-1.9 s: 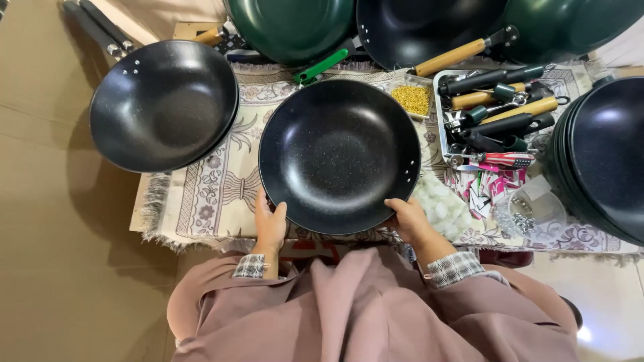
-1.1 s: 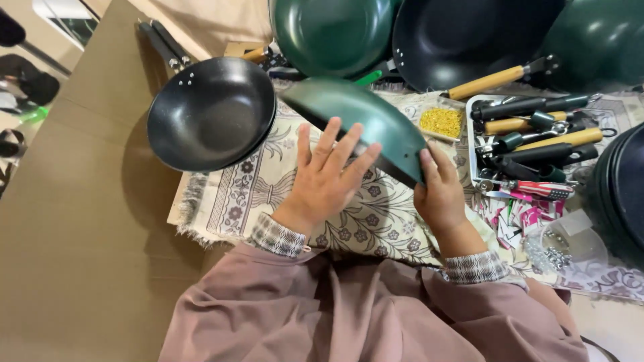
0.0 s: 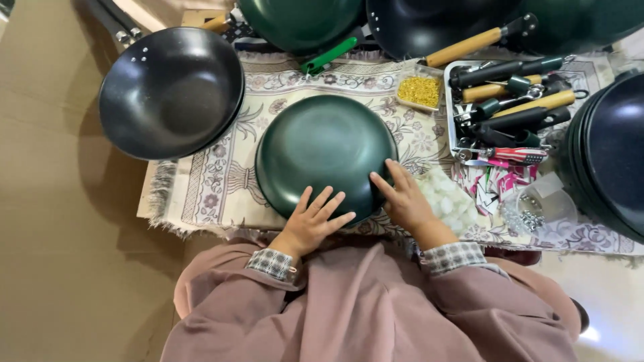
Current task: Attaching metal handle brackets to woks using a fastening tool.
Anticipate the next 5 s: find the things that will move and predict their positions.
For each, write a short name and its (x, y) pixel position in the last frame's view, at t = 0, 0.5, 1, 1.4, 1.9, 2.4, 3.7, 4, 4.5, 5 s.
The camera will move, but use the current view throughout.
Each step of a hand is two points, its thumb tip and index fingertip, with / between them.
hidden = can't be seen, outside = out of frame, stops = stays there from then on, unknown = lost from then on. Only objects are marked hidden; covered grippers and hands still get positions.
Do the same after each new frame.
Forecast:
left hand: (337, 216)/(356, 213) (332, 214)/(352, 207) (379, 213)/(391, 191) (439, 217)/(458, 195) (438, 225)/(457, 199) stops
right hand: (387, 193)/(372, 176) (382, 191)/(367, 172) (402, 211)/(393, 190) (472, 174)/(471, 149) (496, 151)/(494, 129) (520, 147)/(510, 136) (490, 157)/(485, 146) (455, 172)/(461, 152) (497, 149)/(501, 134) (462, 127)/(474, 119)

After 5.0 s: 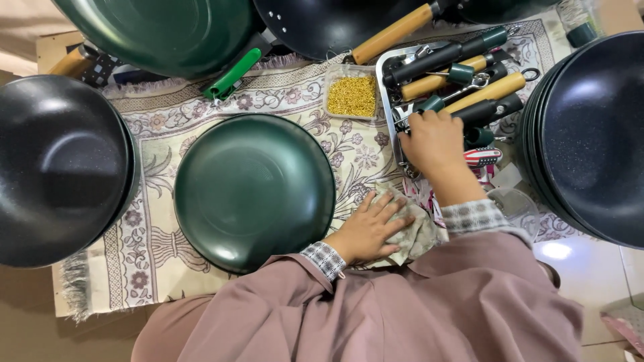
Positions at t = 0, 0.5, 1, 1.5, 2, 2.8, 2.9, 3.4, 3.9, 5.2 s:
metal handle bracket: hidden (407, 114) (426, 131) (353, 235) (338, 253) (383, 204) (377, 204) stops
left hand: (398, 249)/(411, 217) (398, 249)/(410, 217) (397, 248)/(408, 212) (339, 259)/(336, 232) (322, 251)/(328, 253) (308, 276)/(313, 265) (292, 278)/(297, 266) (209, 245)/(172, 229) (214, 241)/(180, 231) (238, 251)/(190, 230)
right hand: (403, 133)/(414, 123) (408, 118)/(412, 108) (434, 121)/(431, 114) (388, 238)/(379, 229) (351, 265)/(351, 239) (386, 208)/(390, 196) (381, 208)/(389, 195) (337, 211)/(339, 197) (320, 199)/(333, 179) (350, 176)/(345, 169)

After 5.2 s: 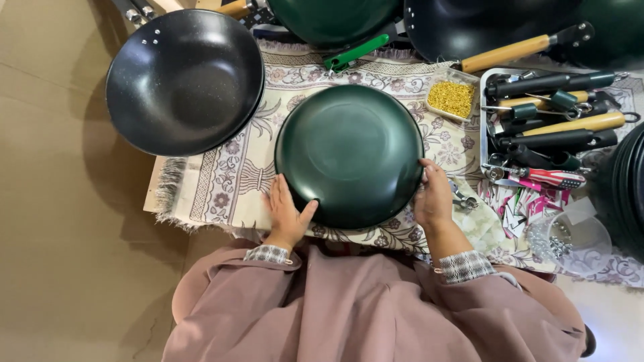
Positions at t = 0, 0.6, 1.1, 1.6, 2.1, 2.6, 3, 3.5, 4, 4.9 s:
green wok without handle: (348, 156) (348, 159) (359, 152) (357, 145) (351, 144) (352, 143) (352, 142) (352, 144) (362, 147) (363, 149)
metal handle bracket: (462, 197) (462, 197) (451, 192) (450, 191) (476, 151) (407, 178) (399, 187) (403, 198) (406, 205) (406, 205)
left hand: (318, 204)/(281, 175) (359, 222)/(377, 215) (373, 205)/(391, 203) (372, 196)/(389, 186) (368, 191)/(386, 179) (360, 186)/(383, 177) (360, 185)/(389, 176) (367, 187)/(388, 185) (373, 194)/(393, 190) (366, 193)/(389, 190)
right hand: (432, 168)/(427, 161) (413, 175)/(421, 159) (453, 200)/(450, 179) (458, 202)/(454, 192) (494, 163)/(498, 162) (411, 209)/(423, 197) (403, 216)/(409, 208) (400, 213)/(409, 196) (408, 219)/(403, 208) (403, 210)/(401, 203)

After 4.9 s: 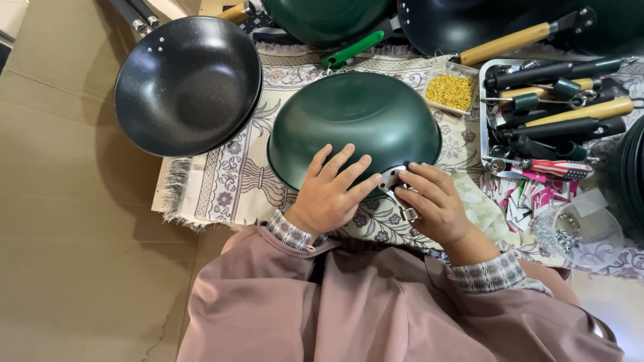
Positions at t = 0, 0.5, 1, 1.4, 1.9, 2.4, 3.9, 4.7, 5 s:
green wok without handle: (354, 136) (356, 135) (354, 135) (352, 134) (352, 136) (355, 138) (364, 136) (372, 129) (372, 125)
metal handle bracket: (397, 191) (396, 188) (392, 187) (388, 186) (389, 195) (393, 192) (401, 188) (408, 185) (408, 183)
screwdriver with American flag handle: (553, 168) (553, 168) (553, 168) (553, 168) (553, 168) (553, 168) (553, 168) (567, 163) (574, 166)
left hand: (359, 180)/(380, 177) (354, 179)/(380, 173) (352, 181)/(376, 170) (349, 178)/(373, 168) (367, 186)/(384, 179) (376, 190)/(388, 181) (376, 188)/(390, 180) (386, 184)/(399, 177) (387, 183)/(398, 175)
right hand: (396, 197)/(394, 190) (399, 192)/(392, 185) (393, 188)/(389, 181) (390, 187)/(384, 180) (388, 190)/(384, 183) (401, 186)/(393, 180) (538, 184)/(544, 168) (492, 175)/(497, 157) (506, 164)/(514, 146)

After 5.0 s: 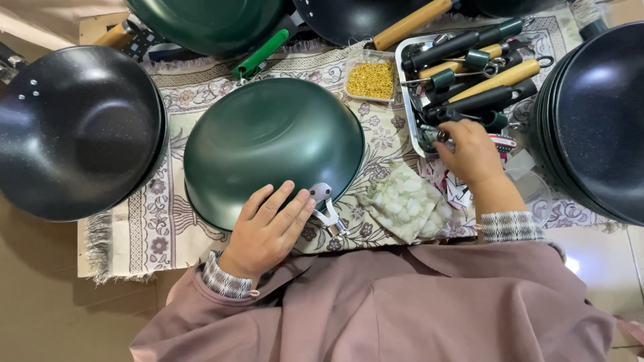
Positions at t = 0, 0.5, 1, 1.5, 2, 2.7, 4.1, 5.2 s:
green wok without handle: (274, 154) (275, 154) (280, 153) (288, 151) (289, 149) (284, 151) (287, 163) (285, 163)
screwdriver with American flag handle: (493, 143) (502, 153) (503, 152) (495, 150) (498, 149) hidden (481, 145) (481, 145)
right hand: (438, 145)/(441, 127) (450, 129)/(456, 110) (447, 127)/(458, 108) (438, 126)/(439, 118) (438, 146)/(431, 134) (458, 150)/(457, 130) (512, 187)/(505, 183) (506, 195)/(500, 190)

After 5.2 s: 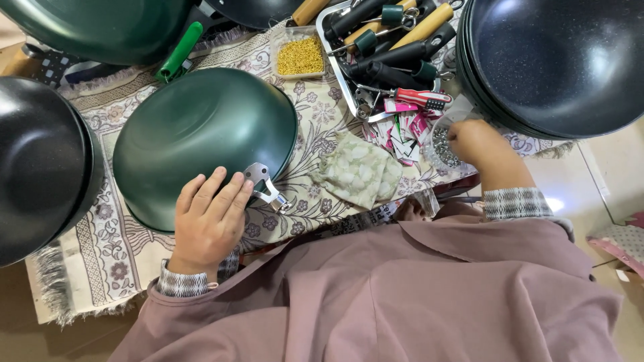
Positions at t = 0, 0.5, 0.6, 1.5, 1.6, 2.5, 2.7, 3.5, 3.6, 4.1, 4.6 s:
green wok without handle: (204, 149) (203, 149) (202, 151) (197, 152) (190, 154) (168, 172) (168, 167) (166, 159) (165, 159) (164, 164) (202, 157)
metal handle bracket: (266, 186) (261, 187) (262, 187) (260, 189) (255, 191) (243, 203) (242, 202) (241, 196) (240, 197) (238, 202) (269, 191)
left hand: (237, 196)/(254, 181) (234, 197)/(250, 183) (234, 197)/(250, 183) (232, 200)/(245, 186) (225, 207)/(241, 187) (223, 208)/(229, 194) (224, 207)/(229, 193) (223, 202)/(228, 188) (222, 202)/(227, 190) (220, 207)/(226, 192) (245, 247)/(242, 229)
right hand: (454, 142)/(449, 140) (447, 145)/(444, 145) (449, 145)/(446, 145) (452, 144)/(451, 144) (457, 141)/(454, 136) (275, 180)/(271, 174) (271, 172)/(270, 164) (295, 160)/(291, 157) (279, 163)/(276, 160) (274, 172)/(269, 168) (268, 176)/(265, 176)

